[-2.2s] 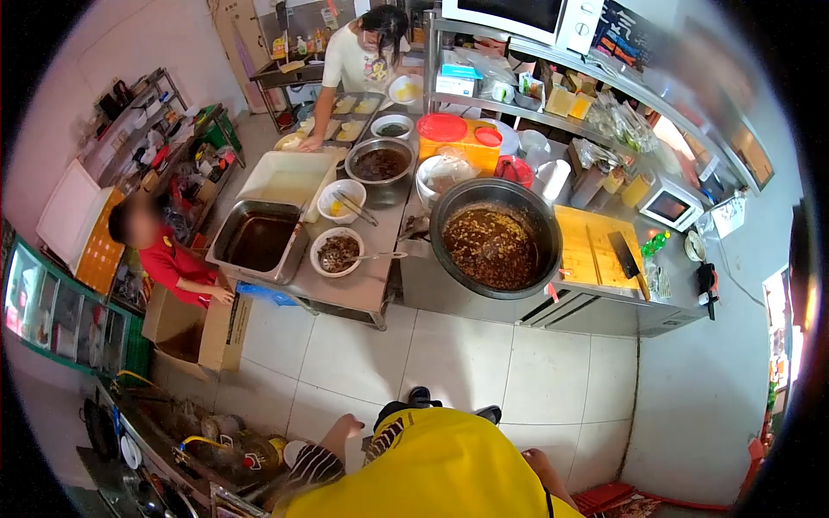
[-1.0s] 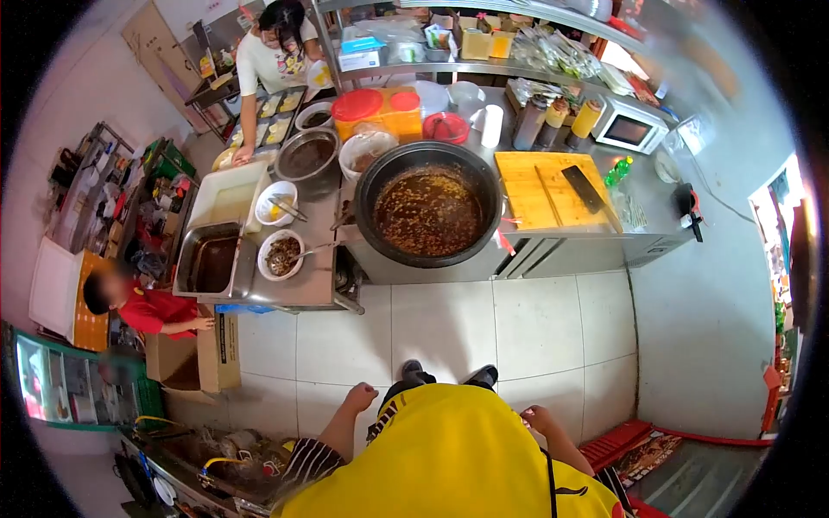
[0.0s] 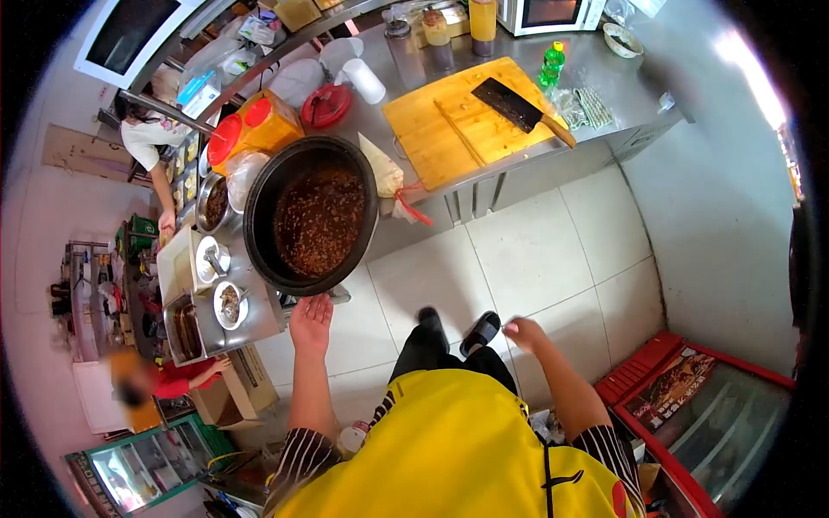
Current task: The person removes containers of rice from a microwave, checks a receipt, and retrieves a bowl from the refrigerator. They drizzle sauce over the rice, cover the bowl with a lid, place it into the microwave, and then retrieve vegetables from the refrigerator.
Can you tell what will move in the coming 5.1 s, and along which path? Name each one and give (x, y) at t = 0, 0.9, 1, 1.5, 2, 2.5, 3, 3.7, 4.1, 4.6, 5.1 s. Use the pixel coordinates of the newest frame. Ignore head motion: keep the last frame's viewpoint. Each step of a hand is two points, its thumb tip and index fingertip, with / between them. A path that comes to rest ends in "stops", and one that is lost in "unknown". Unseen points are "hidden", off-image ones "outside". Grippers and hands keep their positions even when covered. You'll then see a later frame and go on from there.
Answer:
large black pot of braising sauce: (311, 215) (311, 215) (311, 215) (311, 215) (311, 215) (311, 215) (313, 211) (317, 205) (316, 198) stops
left hand: (301, 300)/(311, 298) (317, 297)/(320, 289) (326, 295)/(328, 286) (400, 203)/(400, 213) (412, 188)/(403, 192) (418, 187)/(401, 188) (421, 188)/(398, 184) (423, 196)/(396, 187) (422, 199)/(392, 191) (432, 270)/(417, 265) (432, 359)/(424, 360)
right hand: (503, 332)/(509, 328) (379, 153)/(382, 150) (373, 151)/(371, 147) (375, 157)/(363, 163) (385, 147)/(374, 151) (353, 135)/(356, 144) (344, 136)/(345, 145) (347, 129)/(349, 137) (340, 118)/(341, 126) (397, 123)/(396, 132) (582, 165)/(583, 166)

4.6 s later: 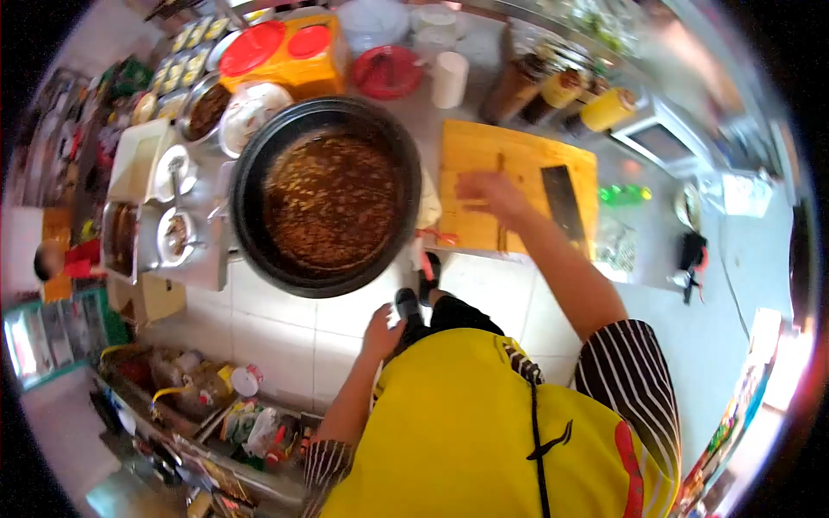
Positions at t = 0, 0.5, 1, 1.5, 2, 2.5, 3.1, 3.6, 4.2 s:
left hand: (403, 322)/(390, 305) (355, 374)/(347, 369) (461, 370)/(449, 364) (492, 408)/(480, 408) (493, 410)/(482, 407) (486, 432)/(478, 428) (487, 422)/(480, 421) (562, 398)/(557, 397) (580, 401)/(573, 401)
right hand: (468, 183)/(458, 185) (584, 306)/(583, 304) (620, 265)/(626, 251) (627, 255)/(625, 250) (627, 257)/(627, 252) (626, 283)/(624, 273) (611, 366)/(612, 362) (641, 286)/(641, 283) (634, 269)/(632, 262)

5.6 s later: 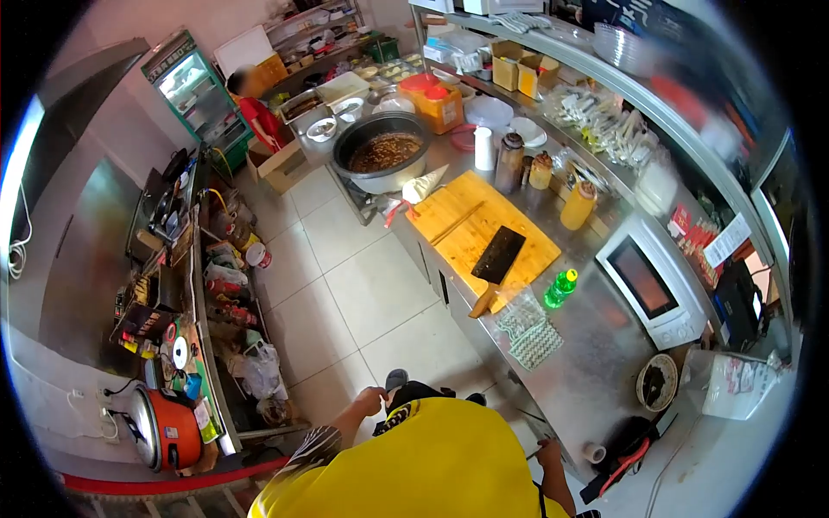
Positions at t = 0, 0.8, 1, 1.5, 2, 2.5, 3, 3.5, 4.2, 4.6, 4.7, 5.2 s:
left hand: (376, 404)/(386, 401) (330, 375)/(337, 372) (314, 382)/(319, 379) (298, 380)/(301, 376) (308, 372)/(309, 370) (312, 371)/(314, 368) (303, 374)/(305, 370) (314, 377)/(314, 373) (399, 364)/(400, 362) (436, 379)/(434, 376) (430, 385)/(427, 382) (451, 380)/(446, 382)
right hand: (539, 455)/(539, 446) (486, 451)/(485, 440) (478, 450)/(481, 442) (424, 439)/(428, 432) (430, 453)/(440, 457) (438, 449)/(445, 447) (430, 446)/(431, 442) (436, 455)/(437, 449) (635, 401)/(635, 399) (745, 316)/(746, 315) (749, 310)/(752, 310) (749, 293)/(758, 297)

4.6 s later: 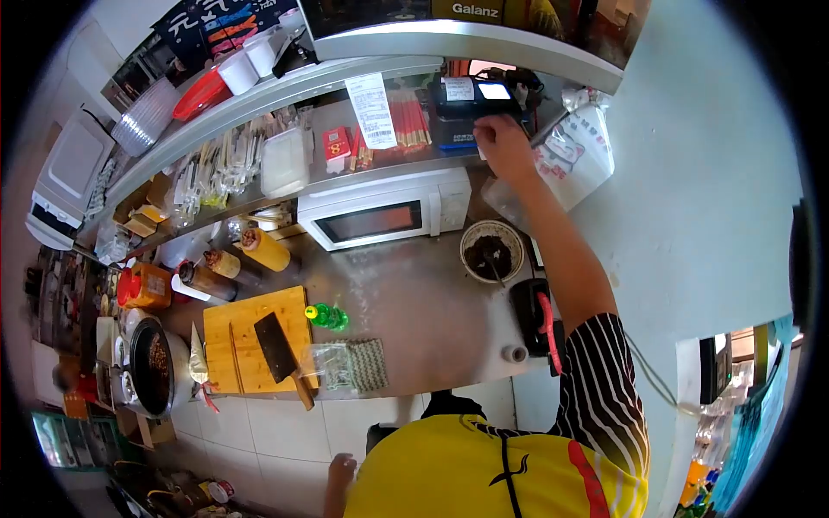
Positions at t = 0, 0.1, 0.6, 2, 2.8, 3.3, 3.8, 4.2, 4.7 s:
white paper receipt: (457, 88) (457, 88) (458, 84) (435, 172) (369, 286) (347, 271) (317, 125) (313, 133) (295, 157)
left hand: (352, 460)/(351, 458) (356, 466)/(355, 465) (353, 458)/(353, 461) (357, 373)/(356, 362) (349, 244)/(364, 229) (317, 233)/(318, 220) (330, 398)/(333, 394) (342, 459)/(343, 453) (302, 513)/(304, 506)
right hand: (478, 132)/(481, 126) (479, 117)/(484, 110) (466, 100)/(483, 86) (439, 171)/(436, 154) (413, 327)/(399, 326) (391, 298)/(387, 296) (340, 165)/(336, 175) (335, 147)/(334, 151) (334, 292)/(335, 279)

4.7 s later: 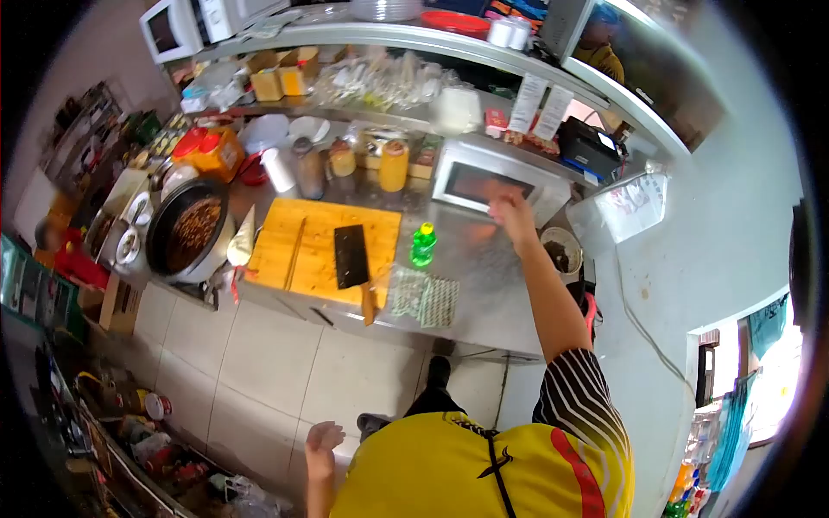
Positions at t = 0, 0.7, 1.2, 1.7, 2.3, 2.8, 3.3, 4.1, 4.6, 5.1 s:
green-framed glass refrigerator door: (39, 293) (39, 293) (39, 293) (39, 293) (39, 293) (39, 293) (39, 293) (20, 296) (22, 281) (52, 254)
left hand: (332, 432)/(333, 426) (178, 450)/(179, 448) (130, 429)/(133, 429) (63, 348)/(65, 349) (49, 334)/(51, 334) (34, 317)/(35, 318) (23, 311)/(22, 315) (18, 313)/(18, 318) (20, 309)/(22, 309) (45, 294)/(47, 296)
right hand: (498, 202)/(496, 197) (220, 378)/(224, 372) (118, 351)/(119, 348) (100, 316)/(104, 313) (75, 287)/(78, 285) (83, 305)/(87, 305) (77, 301)/(79, 300) (44, 290)/(46, 287) (25, 298)/(25, 296) (37, 278)/(37, 276)

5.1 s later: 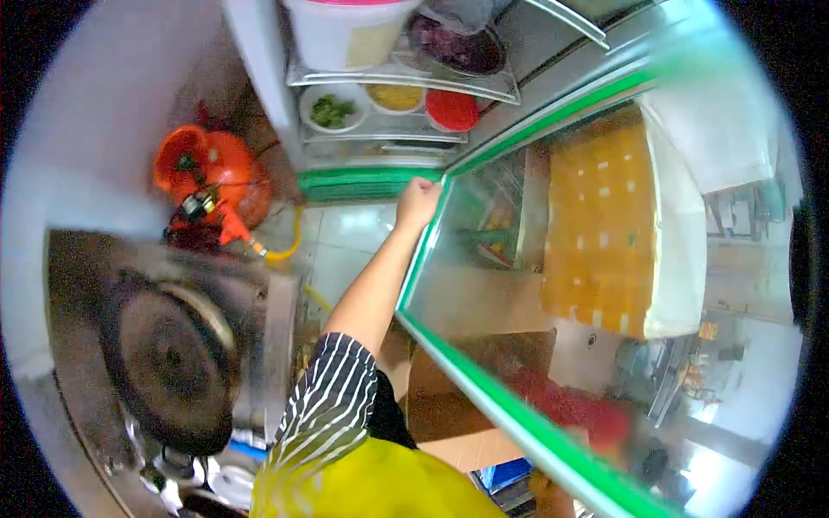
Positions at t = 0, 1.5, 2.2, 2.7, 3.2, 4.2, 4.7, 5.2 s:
green-framed glass refrigerator door: (583, 285) (680, 304) (628, 488) (628, 488) (628, 488) hidden hidden hidden
bowl with red lid: (452, 109) (246, 423) outside outside outside outside outside outside
left hand: (439, 182)/(430, 187) (250, 423)/(245, 408) outside outside outside outside outside outside
right hand: (544, 410)/(555, 395) (481, 462)/(494, 450) outside outside outside outside outside outside

